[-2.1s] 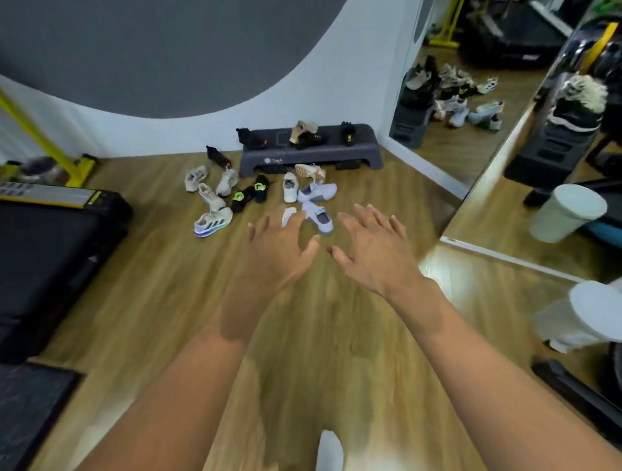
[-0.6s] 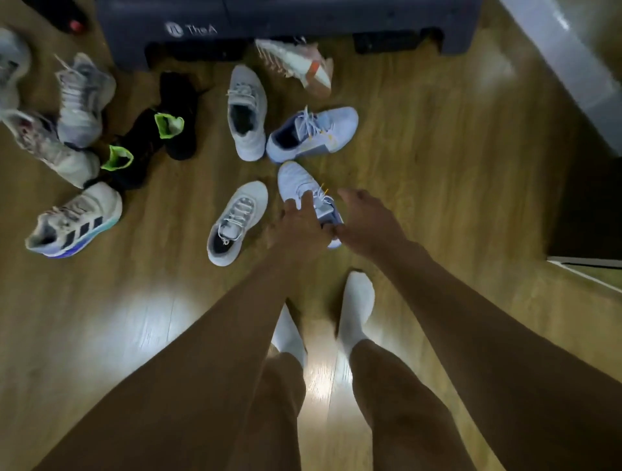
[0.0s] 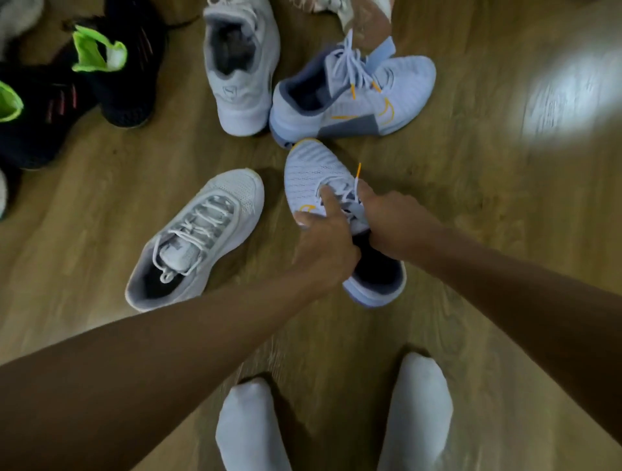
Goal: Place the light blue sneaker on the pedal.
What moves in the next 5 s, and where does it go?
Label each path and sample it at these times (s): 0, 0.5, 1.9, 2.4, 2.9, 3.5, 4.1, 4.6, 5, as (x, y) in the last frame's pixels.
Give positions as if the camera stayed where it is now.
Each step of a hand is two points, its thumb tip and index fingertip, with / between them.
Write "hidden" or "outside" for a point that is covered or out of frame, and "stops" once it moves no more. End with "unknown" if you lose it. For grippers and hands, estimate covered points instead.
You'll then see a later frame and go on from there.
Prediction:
light blue sneaker with orange accents: (344, 223) (273, 95) (240, 92) (302, 109) (315, 112) (321, 165) (323, 161) hidden hidden
light blue sneaker with orange accents: (352, 99) (352, 99) (338, 98) (438, 114) (419, 169) (413, 156) (387, 171) hidden hidden
left hand: (345, 242)/(325, 184) (247, 60)/(237, 4) (217, 86)/(219, 12) (274, 94)/(280, 46) (267, 112)/(280, 93) (332, 195)/(319, 160) (325, 224)/(319, 211) unknown
right hand: (361, 216)/(357, 177) (288, 26)/(287, 34) (351, 136)/(353, 117) (461, 156)/(451, 145) (457, 176)/(447, 175) (379, 214)/(392, 208) (350, 218)/(359, 215) unknown

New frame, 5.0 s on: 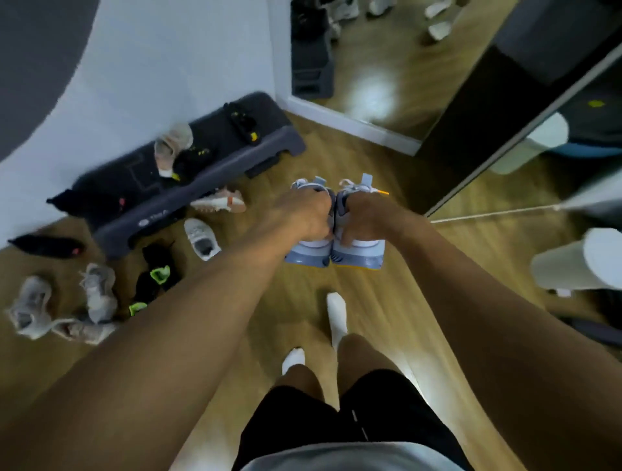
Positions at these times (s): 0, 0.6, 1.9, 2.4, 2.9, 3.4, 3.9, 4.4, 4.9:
light blue sneaker with orange accents: (311, 228) outside hidden outside outside outside outside outside outside
light blue sneaker with orange accents: (359, 228) outside hidden outside outside outside outside outside outside
left hand: (334, 217)/(324, 210) outside outside outside outside outside outside outside unknown
right hand: (340, 232)/(346, 221) outside unknown

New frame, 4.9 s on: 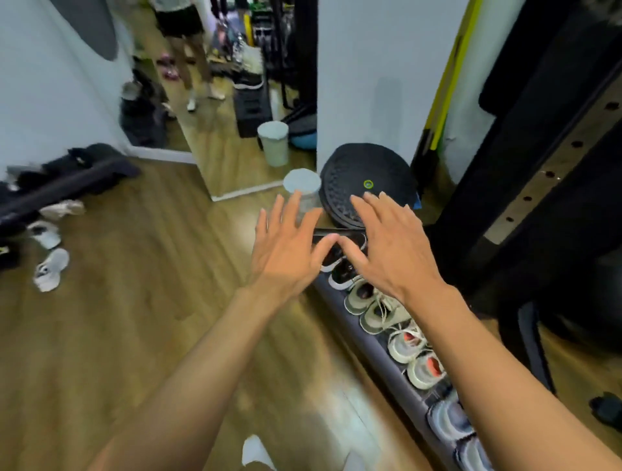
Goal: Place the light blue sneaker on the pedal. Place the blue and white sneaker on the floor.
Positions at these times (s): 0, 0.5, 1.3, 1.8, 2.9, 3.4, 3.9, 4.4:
left hand: (334, 232)/(316, 209) outside outside outside outside outside outside outside
right hand: (339, 236)/(357, 199) outside outside outside outside outside outside outside

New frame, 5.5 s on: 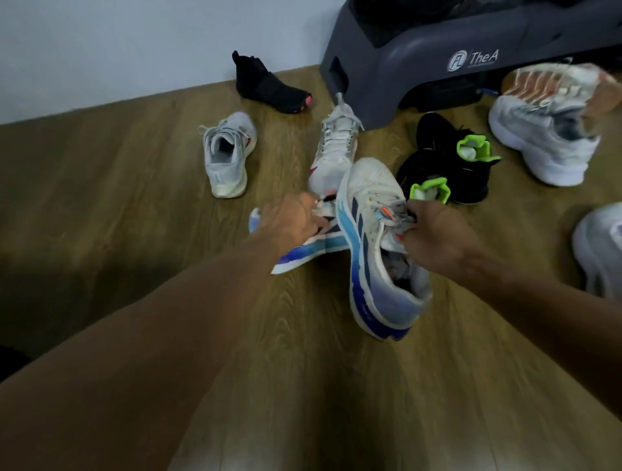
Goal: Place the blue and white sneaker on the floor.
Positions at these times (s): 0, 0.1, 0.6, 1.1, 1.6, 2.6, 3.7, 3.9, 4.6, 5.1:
blue and white striped sneaker: (382, 248) (389, 255) (471, 227) (569, 282) (602, 361) outside hidden hidden hidden hidden
blue and white striped sneaker: (303, 236) (308, 237) (383, 212) (494, 263) (521, 315) outside hidden hidden hidden hidden
left hand: (326, 214)/(312, 204) (329, 198)/(317, 195) (382, 182)/(378, 182) (531, 253)/(534, 239) (560, 314)/(562, 298) (597, 370)/(566, 347) unknown
right hand: (402, 226)/(398, 216) (418, 233)/(408, 229) (519, 220)/(499, 215) outside/(614, 267) (619, 353)/outside outside unknown

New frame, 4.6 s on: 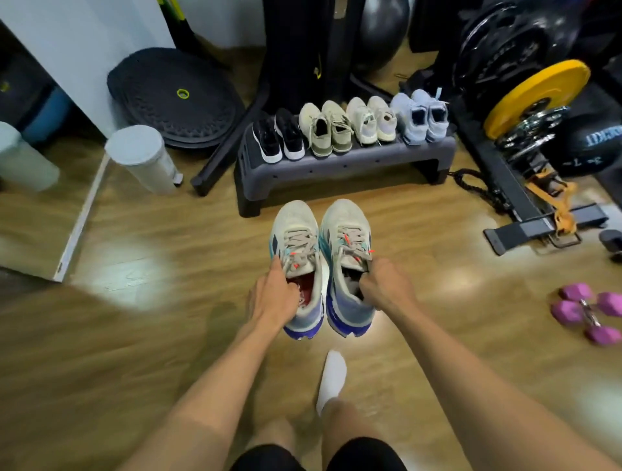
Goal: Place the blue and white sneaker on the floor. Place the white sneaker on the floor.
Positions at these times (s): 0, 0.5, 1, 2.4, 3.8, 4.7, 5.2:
blue and white striped sneaker: (347, 267) (316, 208) (303, 220) (280, 193) hidden hidden hidden
blue and white striped sneaker: (298, 268) (280, 202) (280, 220) (265, 189) hidden hidden hidden
left hand: (286, 281)/(280, 253) (277, 214)/(269, 202) (276, 230)/(269, 225) (254, 180)/(245, 167) unknown
right hand: (371, 279)/(368, 273) (329, 203)/(328, 203) (314, 217)/(313, 218) (257, 171)/(257, 160) unknown

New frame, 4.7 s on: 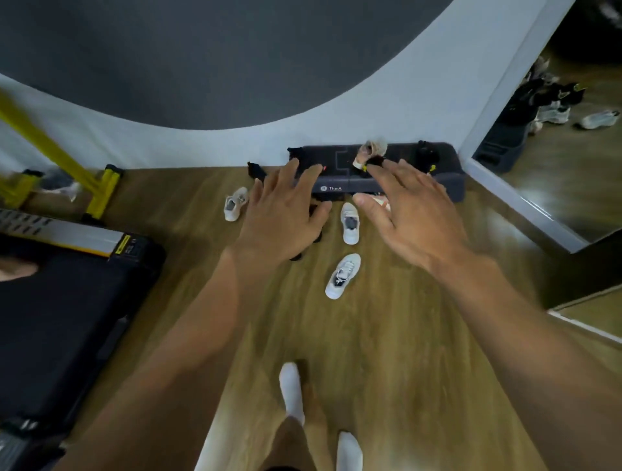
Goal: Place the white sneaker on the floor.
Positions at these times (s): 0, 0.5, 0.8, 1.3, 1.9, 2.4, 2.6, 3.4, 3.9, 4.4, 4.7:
white sneaker: (342, 276) (342, 276) (342, 276) (342, 273) (329, 261) (331, 250) (331, 241) (337, 257) (343, 263) stops
white sneaker: (350, 222) (350, 222) (350, 222) (350, 222) (350, 222) (350, 222) (350, 222) (356, 258) (361, 275) stops
left hand: (325, 198)/(317, 163) (348, 185)/(346, 168) (345, 223)/(339, 219) (338, 278)/(339, 273) (327, 260)/(323, 254) (327, 250)/(321, 239) (329, 241)/(323, 233) (331, 254)/(331, 247) (334, 258)/(336, 257) (343, 269)/(345, 258) (338, 278)/(335, 275)
right hand: (360, 191)/(372, 161) (354, 174)/(367, 167) (345, 221)/(356, 215) (338, 275)/(346, 272) (334, 256)/(335, 244) (335, 244)/(335, 234) (336, 237)/(336, 230) (341, 256)/(347, 249) (352, 270)/(354, 265) (351, 272)/(371, 263) (346, 283)/(356, 273)

